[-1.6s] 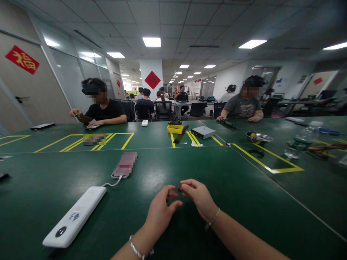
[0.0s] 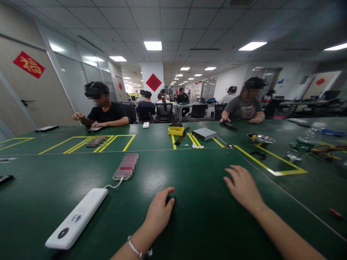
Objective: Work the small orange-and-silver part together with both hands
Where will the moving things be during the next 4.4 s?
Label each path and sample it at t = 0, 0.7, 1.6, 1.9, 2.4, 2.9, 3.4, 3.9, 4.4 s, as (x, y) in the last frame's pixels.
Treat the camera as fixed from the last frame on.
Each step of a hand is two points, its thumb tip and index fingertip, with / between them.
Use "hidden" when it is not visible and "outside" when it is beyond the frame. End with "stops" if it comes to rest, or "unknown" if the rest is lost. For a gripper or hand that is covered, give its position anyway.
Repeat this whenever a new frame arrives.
small orange plastic piece: (333, 211) (333, 211) (333, 211) (333, 211) (333, 211) (263, 198) (185, 185) (181, 189) (182, 191)
small silver metal part: (339, 215) hidden hidden (180, 201) (172, 192) stops
left hand: (172, 199)/(175, 190) (176, 210)/(180, 196) (177, 209)/(180, 196) (184, 213)/(183, 199) (174, 194)/(173, 188) (175, 196)/(174, 188) (175, 196)/(174, 187) (171, 194)/(173, 186) (170, 193)/(173, 190)

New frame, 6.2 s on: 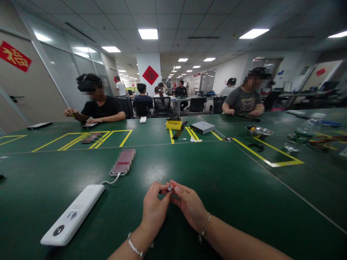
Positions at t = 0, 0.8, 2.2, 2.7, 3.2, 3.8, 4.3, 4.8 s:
left hand: (169, 190)/(169, 190) (167, 193)/(167, 182) (173, 199)/(175, 186) (173, 200)/(176, 187) (174, 199)/(176, 187) (176, 205)/(181, 194) (173, 195)/(176, 191) (166, 184)/(168, 186)
right hand: (177, 188)/(170, 183) (265, 165)/(265, 166) (241, 170)/(243, 168) unknown

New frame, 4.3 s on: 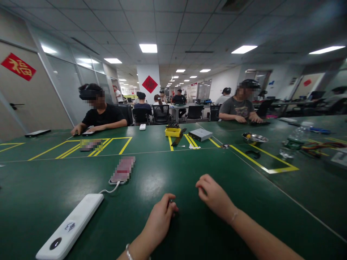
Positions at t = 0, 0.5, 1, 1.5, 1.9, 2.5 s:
small silver metal part: (171, 201) (170, 198) (169, 194) (170, 194) (172, 194) (171, 198)
left hand: (173, 203)/(176, 199) (166, 192)/(168, 194) (171, 196)/(170, 192) (169, 195)/(173, 192) (171, 199)/(172, 194) (169, 200)/(169, 196)
right hand: (203, 187)/(198, 187) (289, 189)/(286, 190) (186, 183)/(185, 189) (179, 189)/(177, 195) (179, 190)/(178, 194) (178, 191)/(171, 194)

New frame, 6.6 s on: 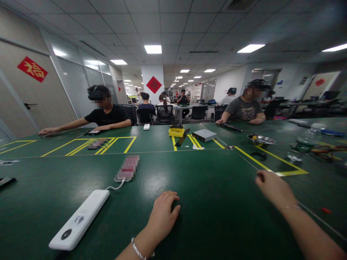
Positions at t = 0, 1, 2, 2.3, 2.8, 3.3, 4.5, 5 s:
small orange plastic piece: (326, 211) hidden (179, 194) (182, 195) (181, 194) (180, 194) hidden hidden
small silver metal part: hidden (170, 190) (173, 193) (173, 194) (174, 195) (176, 197) hidden hidden
left hand: (179, 208)/(180, 201) (170, 190)/(173, 190) (174, 195)/(173, 191) (173, 198)/(174, 193) (174, 199)/(176, 195) (176, 201)/(178, 197) (172, 196)/(173, 194) (170, 197)/(172, 199)

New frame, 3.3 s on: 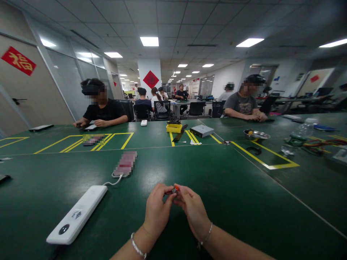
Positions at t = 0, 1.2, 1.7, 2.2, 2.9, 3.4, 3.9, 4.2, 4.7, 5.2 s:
small orange plastic piece: (177, 187) hidden hidden (315, 198) (315, 198) (315, 198) (315, 198) (315, 198) (315, 198) (261, 193)
small silver metal part: (174, 191) hidden hidden (323, 205) hidden hidden hidden (179, 194) (167, 183) (167, 183)
left hand: (174, 195)/(176, 191) (169, 190)/(171, 188) (167, 191)/(169, 193) (171, 198)/(174, 187) (176, 206)/(179, 194) (176, 206)/(179, 194) (178, 204)/(179, 193) (180, 203)/(181, 194) (167, 185)/(170, 183) (168, 186)/(170, 181)
right hand: (181, 186)/(174, 187) (240, 163)/(243, 166) unknown

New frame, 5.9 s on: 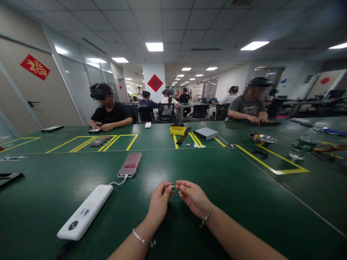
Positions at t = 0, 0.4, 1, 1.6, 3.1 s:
left hand: (172, 187)/(173, 186) (174, 191)/(173, 185) (174, 192)/(175, 187) (174, 193)/(175, 189) (175, 196)/(176, 190)

